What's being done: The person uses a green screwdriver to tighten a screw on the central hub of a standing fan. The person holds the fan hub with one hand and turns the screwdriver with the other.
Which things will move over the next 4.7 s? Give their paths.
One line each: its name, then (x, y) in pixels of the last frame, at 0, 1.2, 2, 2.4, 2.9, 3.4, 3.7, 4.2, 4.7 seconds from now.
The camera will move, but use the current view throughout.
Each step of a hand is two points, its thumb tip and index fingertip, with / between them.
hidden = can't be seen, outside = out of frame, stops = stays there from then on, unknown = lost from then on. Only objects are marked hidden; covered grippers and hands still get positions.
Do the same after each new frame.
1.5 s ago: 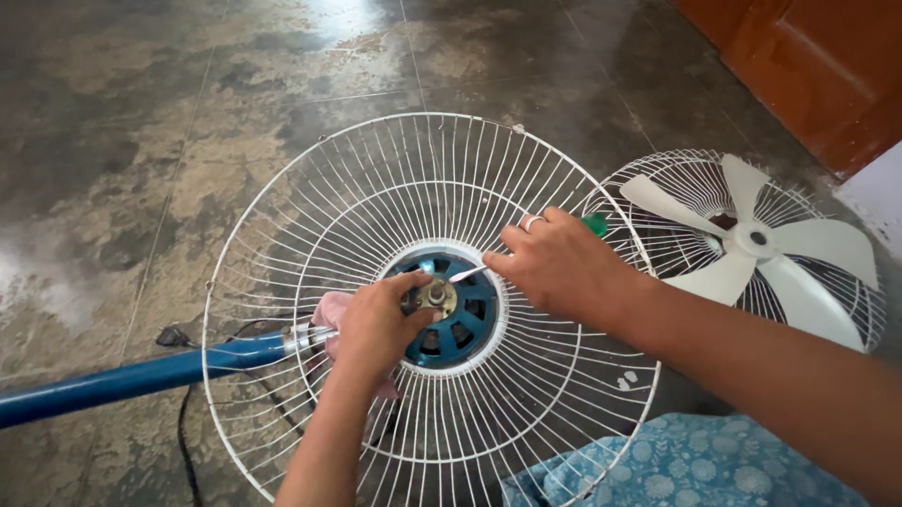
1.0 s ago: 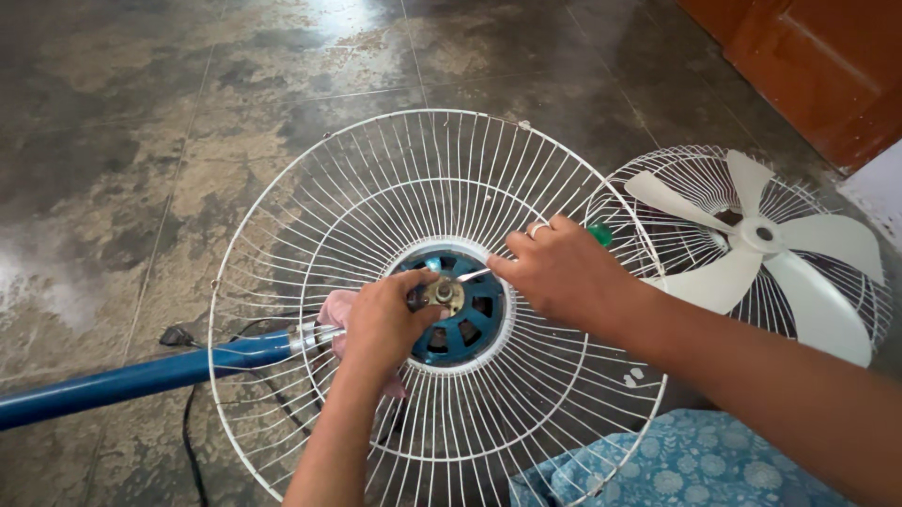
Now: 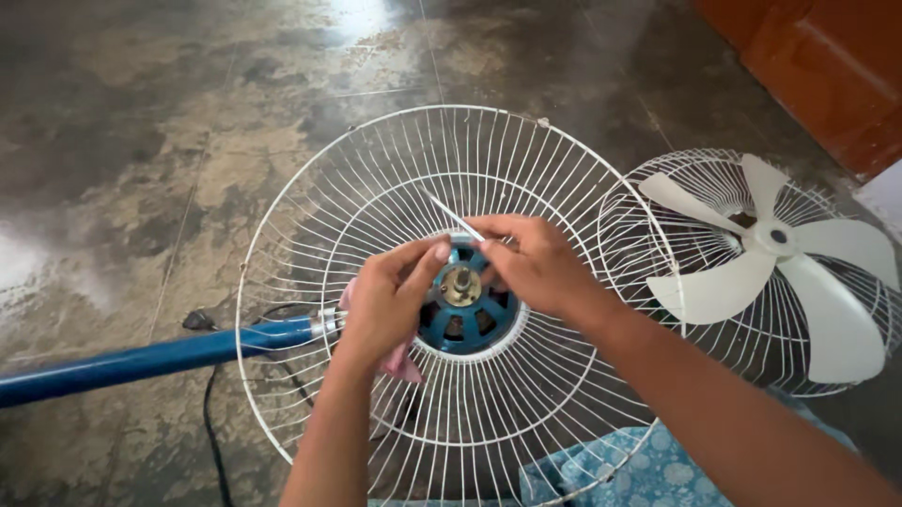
green-handled screwdriver: (482, 241) (450, 407) (449, 355) (402, 271) (332, 255) (367, 263) (381, 265) (394, 269) (380, 271)
pink cloth: (395, 358) (351, 314) (377, 373) (378, 386) (382, 344) (335, 329) (342, 332) (343, 332) (335, 339)
left hand: (439, 258)/(441, 246) (433, 307)/(424, 302) (425, 303)/(420, 292) (420, 280)/(426, 264) (341, 245)/(347, 238) (388, 249)/(383, 250) (406, 258)/(397, 262) (419, 263)/(407, 253) (400, 262)/(398, 261)
right hand: (488, 244)/(470, 221) (420, 381)/(448, 364) (436, 308)/(446, 280) (429, 248)/(436, 218) (428, 329)/(464, 253) stops

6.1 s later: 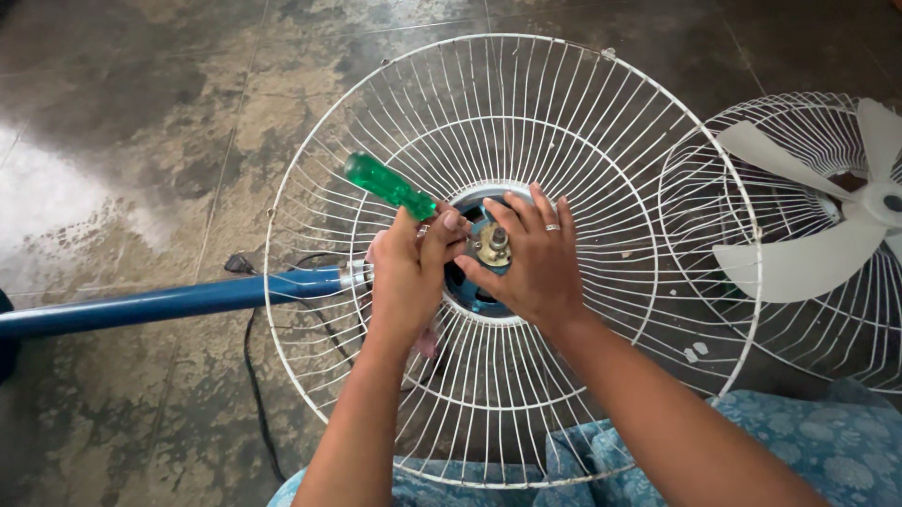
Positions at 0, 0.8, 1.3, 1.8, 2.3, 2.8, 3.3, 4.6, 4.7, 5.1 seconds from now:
green-handled screwdriver: (420, 206) (477, 215) (458, 211) (392, 206) (417, 200) (438, 284) (417, 288) (408, 275) stops
pink cloth: (424, 338) (383, 268) (379, 263) (418, 319) (423, 344) (391, 261) (389, 256) (385, 253) stops
left hand: (449, 215)/(450, 213) (477, 234)/(471, 216) (467, 231)/(471, 222) (432, 221)/(440, 217) (450, 216)/(452, 210) (468, 258)/(471, 239) (459, 263)/(464, 248) (449, 257)/(451, 245) stops

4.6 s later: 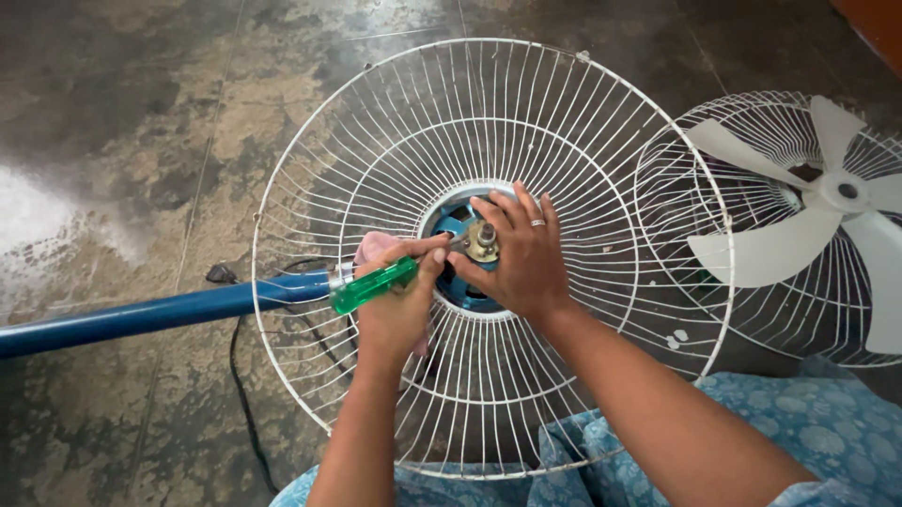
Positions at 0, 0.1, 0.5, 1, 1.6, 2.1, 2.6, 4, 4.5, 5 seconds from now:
green-handled screwdriver: (400, 272) (403, 271) (406, 271) (403, 268) (409, 256) (413, 258) (402, 242) (383, 192) (406, 256) (407, 282)
pink cloth: (378, 251) (376, 249) (374, 250) (371, 250) (374, 247) (373, 250) (408, 325) (418, 333) (373, 245) (380, 250)
left hand: (440, 252)/(441, 242) (442, 251)/(444, 239) (442, 255)/(445, 241) (443, 250)/(443, 237) (445, 243)/(446, 236) (452, 244)/(453, 235) (444, 237)/(447, 229) (425, 199)/(429, 203) (443, 243)/(448, 230) (445, 253)/(442, 241)

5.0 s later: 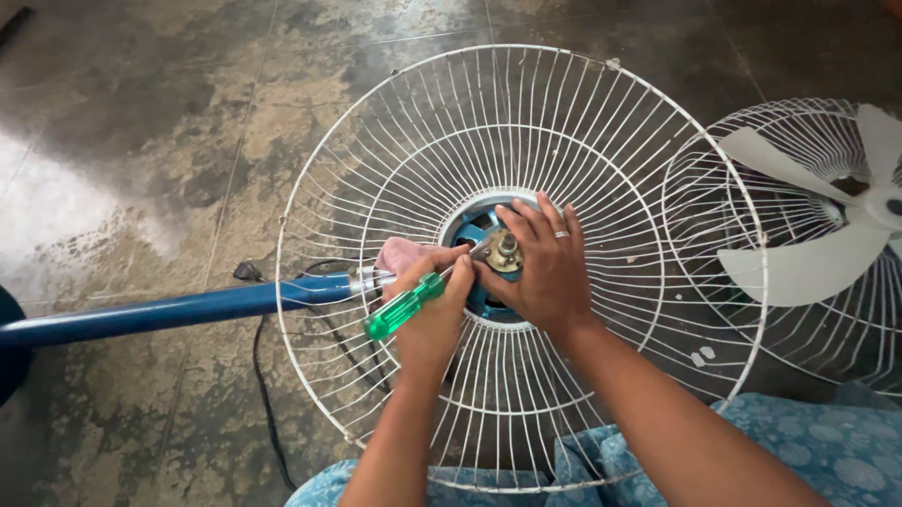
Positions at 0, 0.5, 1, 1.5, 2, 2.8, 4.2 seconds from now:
green-handled screwdriver: (426, 289) (428, 291) (427, 289) (421, 277) (435, 282) (429, 264) (431, 275)
right hand: (474, 267)/(500, 208) (476, 266)/(502, 208) (475, 266)/(502, 207) (473, 266)/(502, 209) (474, 265)/(500, 206) (476, 264)/(526, 198) (480, 264)/(518, 208)

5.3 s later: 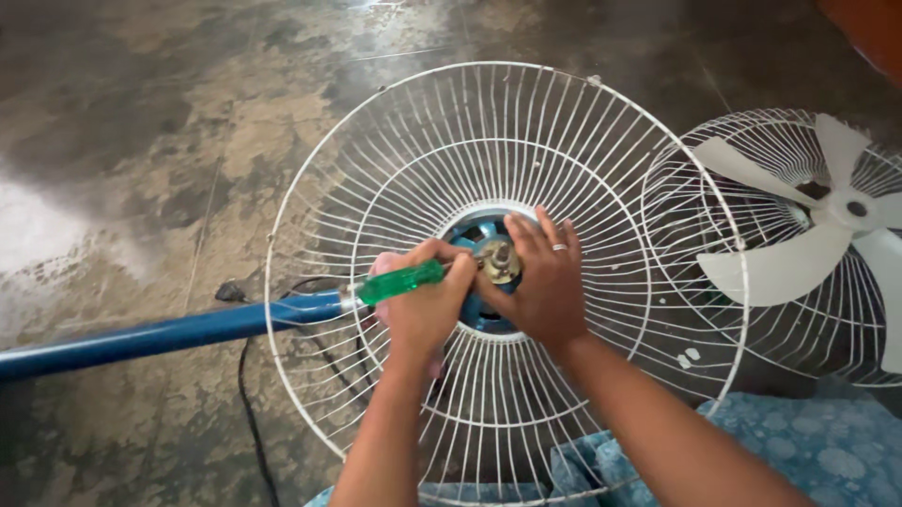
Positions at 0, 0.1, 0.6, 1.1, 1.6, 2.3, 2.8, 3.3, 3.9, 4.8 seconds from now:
green-handled screwdriver: (426, 273) (427, 274) (443, 281) (440, 297) (424, 290) (418, 282) (433, 282) (436, 270) (423, 284) (428, 283)
pink cloth: (386, 268) (389, 268) (410, 264) (417, 261) (407, 263) (405, 261) (412, 262) (456, 342) (405, 261) (406, 262)
left hand: (465, 257)/(462, 257) (467, 257)/(460, 256) (486, 261)/(478, 256) (481, 267)/(480, 263) (465, 260)/(468, 259) (460, 259)/(466, 261) (479, 259)/(476, 259) (484, 248)/(488, 251) (465, 261)/(469, 262) (470, 262)/(471, 261)

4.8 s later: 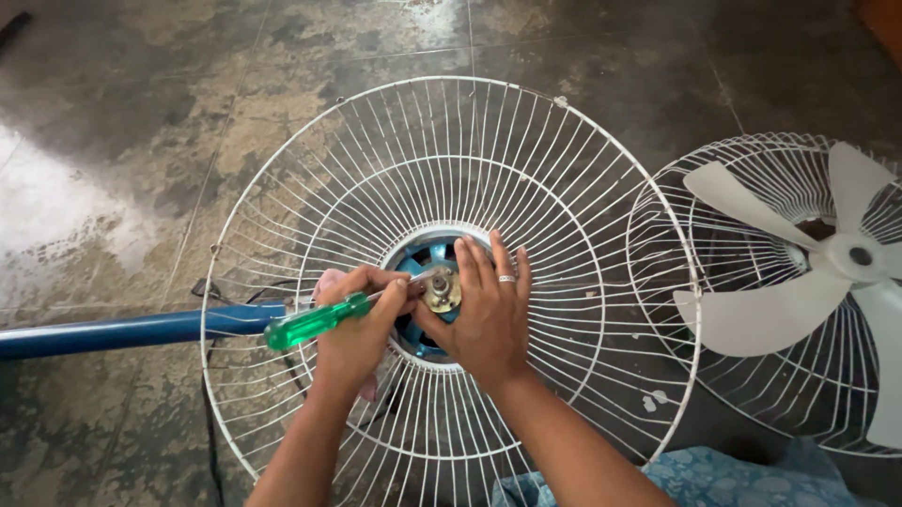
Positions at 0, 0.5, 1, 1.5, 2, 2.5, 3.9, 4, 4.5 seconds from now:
green-handled screwdriver: (352, 306) (351, 302) (360, 286) (366, 290) (346, 292) (319, 269) (366, 311) stops
pink cloth: (330, 283) (328, 283) (363, 377) (362, 378) (360, 378) (360, 351) (328, 285) (323, 289) (328, 295)
left hand: (399, 285)/(404, 284) (399, 280)/(407, 280) (405, 272)/(413, 267) (407, 276)/(412, 269) (393, 268)/(404, 272) (366, 253)/(380, 257) (397, 284)/(403, 280) (395, 280)/(399, 276) (400, 283)/(404, 283)
right hand: (418, 302)/(464, 242) (417, 303)/(462, 241) (411, 305)/(462, 243) (413, 303)/(462, 244) (413, 302)/(460, 242) (446, 262)/(450, 232) (425, 309)/(456, 251) stops

